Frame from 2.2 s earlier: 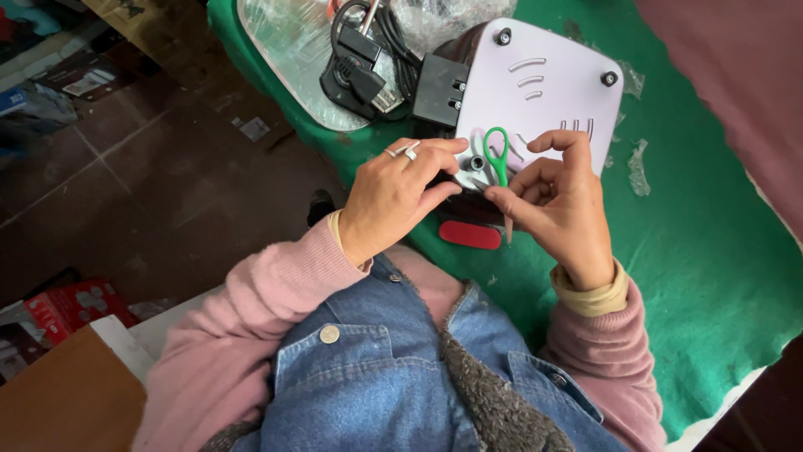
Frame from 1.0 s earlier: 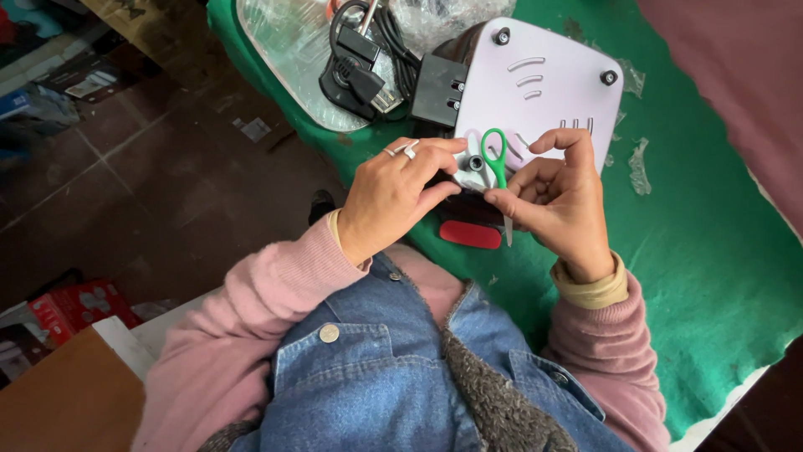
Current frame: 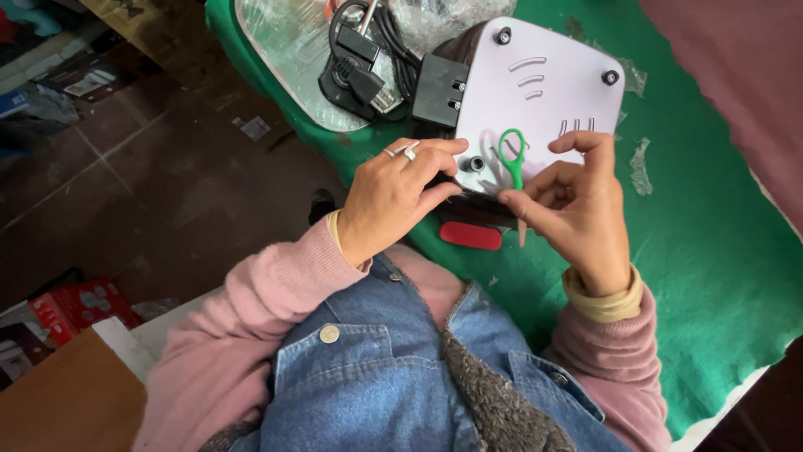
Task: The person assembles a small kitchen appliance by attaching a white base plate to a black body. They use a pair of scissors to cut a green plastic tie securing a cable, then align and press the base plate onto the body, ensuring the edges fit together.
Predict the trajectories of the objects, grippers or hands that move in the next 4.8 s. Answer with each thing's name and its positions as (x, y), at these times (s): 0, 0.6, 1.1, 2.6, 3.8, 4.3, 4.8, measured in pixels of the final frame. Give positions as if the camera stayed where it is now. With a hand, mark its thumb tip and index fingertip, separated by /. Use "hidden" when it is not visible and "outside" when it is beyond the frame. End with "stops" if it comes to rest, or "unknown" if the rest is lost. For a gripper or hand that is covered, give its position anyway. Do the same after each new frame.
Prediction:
green-handled scissors: (517, 182) (494, 180) (469, 220) (612, 182) stops
left hand: (454, 188)/(445, 169) (454, 189)/(442, 170) (453, 186)/(445, 166) (474, 173)/(460, 161) (458, 195)/(444, 181) (460, 187)/(456, 96) (460, 188)/(452, 97)
right hand: (508, 194)/(559, 151) (483, 195)/(531, 153) (474, 234)/(509, 181) (514, 185)/(514, 161) (506, 174)/(503, 155) (470, 172)/(475, 154) (471, 175)/(465, 141)

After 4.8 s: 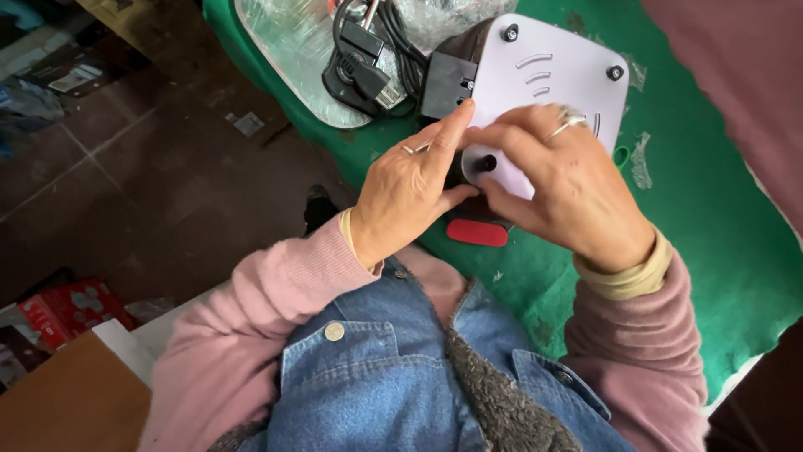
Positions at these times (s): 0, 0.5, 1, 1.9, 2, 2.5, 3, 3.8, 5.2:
left hand: (468, 191)/(464, 101) (468, 197)/(469, 106) (473, 191)/(465, 105) (469, 200)/(471, 112) (469, 200)/(468, 114) (463, 199)/(467, 113) (465, 202)/(468, 115) (464, 204)/(470, 112) (470, 184)/(480, 167)
right hand: (483, 181)/(478, 146) (484, 174)/(510, 169) (484, 195)/(482, 164) (481, 184)/(501, 171) (485, 188)/(494, 171) (490, 184)/(509, 164) (489, 192)/(496, 159) (479, 207)/(497, 188) (490, 181)/(503, 173)

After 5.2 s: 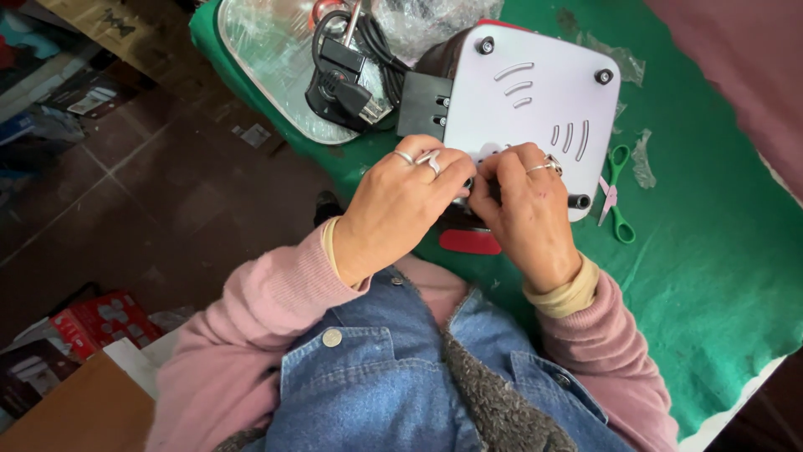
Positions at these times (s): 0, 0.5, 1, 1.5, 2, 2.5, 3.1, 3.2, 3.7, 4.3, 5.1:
right hand: (478, 183)/(490, 175) (494, 179)/(488, 159) (478, 189)/(477, 171) (483, 166)/(485, 157) (503, 229)/(499, 224) (545, 251)/(532, 237) (565, 200)/(600, 197) (567, 202)/(590, 194) (564, 202)/(598, 209) (583, 216)/(584, 193) (554, 201)/(595, 211)

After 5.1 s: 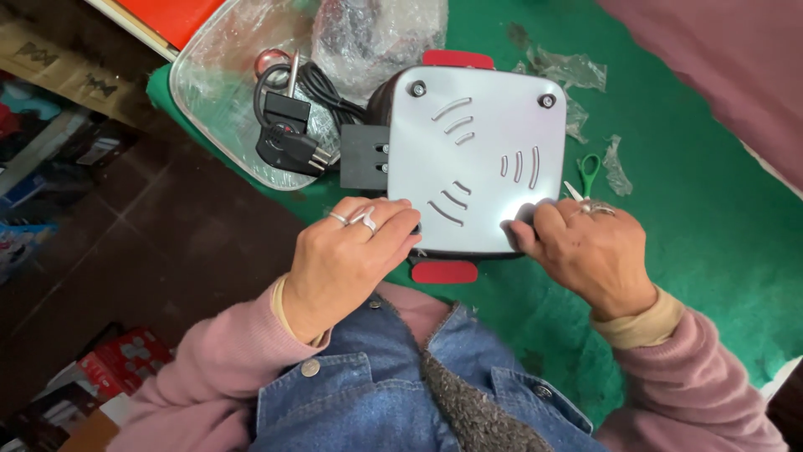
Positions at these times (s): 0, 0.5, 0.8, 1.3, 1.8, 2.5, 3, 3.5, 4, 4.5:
black electric pot with white base plate and red handles: (467, 164) (469, 168) (469, 170) (471, 165) (474, 158) (469, 158) (469, 167) (475, 159) (481, 157) (425, 152)
left hand: (409, 240)/(413, 217) (408, 240)/(415, 217) (408, 244)/(415, 219) (404, 237)/(413, 219) (400, 226)/(412, 211) (404, 229)/(411, 212) (391, 237)/(390, 216) (390, 247)/(345, 182) (396, 224)/(381, 172) (343, 139)/(310, 41)
right hand: (512, 226)/(553, 234) (525, 249)/(557, 222) (531, 110)/(581, 110) (478, 249)/(470, 229) (448, 251)/(418, 251) (465, 260)/(443, 260) (514, 294)/(521, 284) (517, 253)/(554, 189) (528, 237)/(557, 183) (507, 286)/(511, 219)

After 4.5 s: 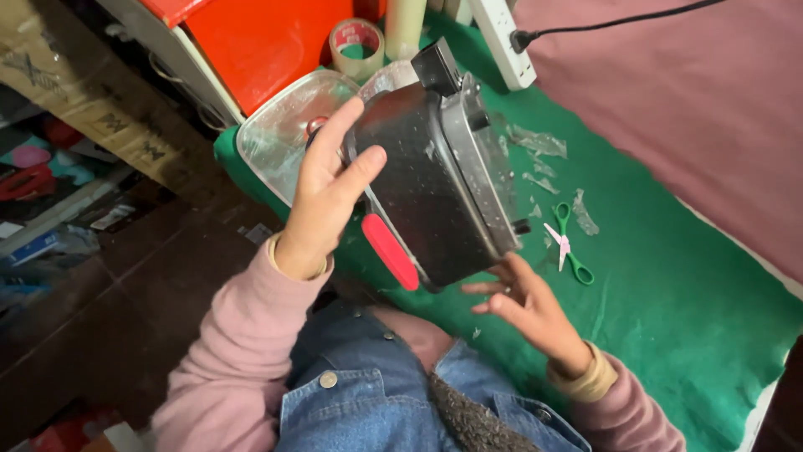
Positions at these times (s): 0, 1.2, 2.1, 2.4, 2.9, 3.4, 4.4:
black electric pot with white base plate and red handles: (430, 180) (433, 185) (449, 200) (456, 200) (457, 200) (459, 196) (455, 190)
left hand: (378, 160)/(361, 103) (388, 124)/(389, 81) (410, 163)/(410, 115) (419, 166)/(418, 119) (422, 170)/(419, 122) stops
right hand: (497, 296)/(495, 247) (492, 300)/(495, 282) (503, 171)/(510, 157) (513, 172)/(537, 137) (517, 154)/(509, 109) (520, 155)/(520, 111) (516, 165)/(515, 112)

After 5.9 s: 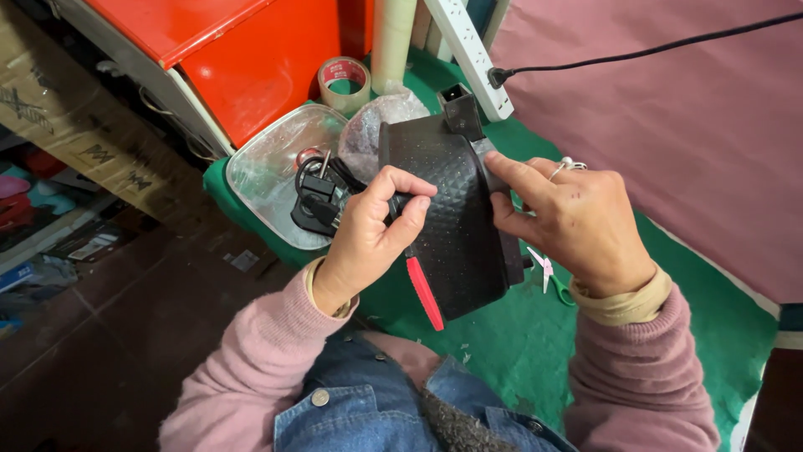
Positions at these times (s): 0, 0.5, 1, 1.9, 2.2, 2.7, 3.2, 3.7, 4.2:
black electric pot with white base plate and red handles: (449, 216) (445, 218) (431, 207) (427, 204) (414, 202) (407, 205) (400, 204) stops
left hand: (424, 204)/(425, 191) (412, 188)/(416, 180) (394, 173)/(395, 164) (386, 167)/(387, 160) (369, 163)/(370, 156) (355, 167)/(356, 162) (342, 169)/(343, 162) stops
right hand: (501, 192)/(494, 162) (493, 183)/(483, 150) (521, 266)/(503, 244) (519, 271)/(498, 261) (503, 273)/(517, 264) (490, 265)/(497, 253) (481, 272)/(490, 259) (483, 274)/(489, 267) (476, 274)/(489, 272)

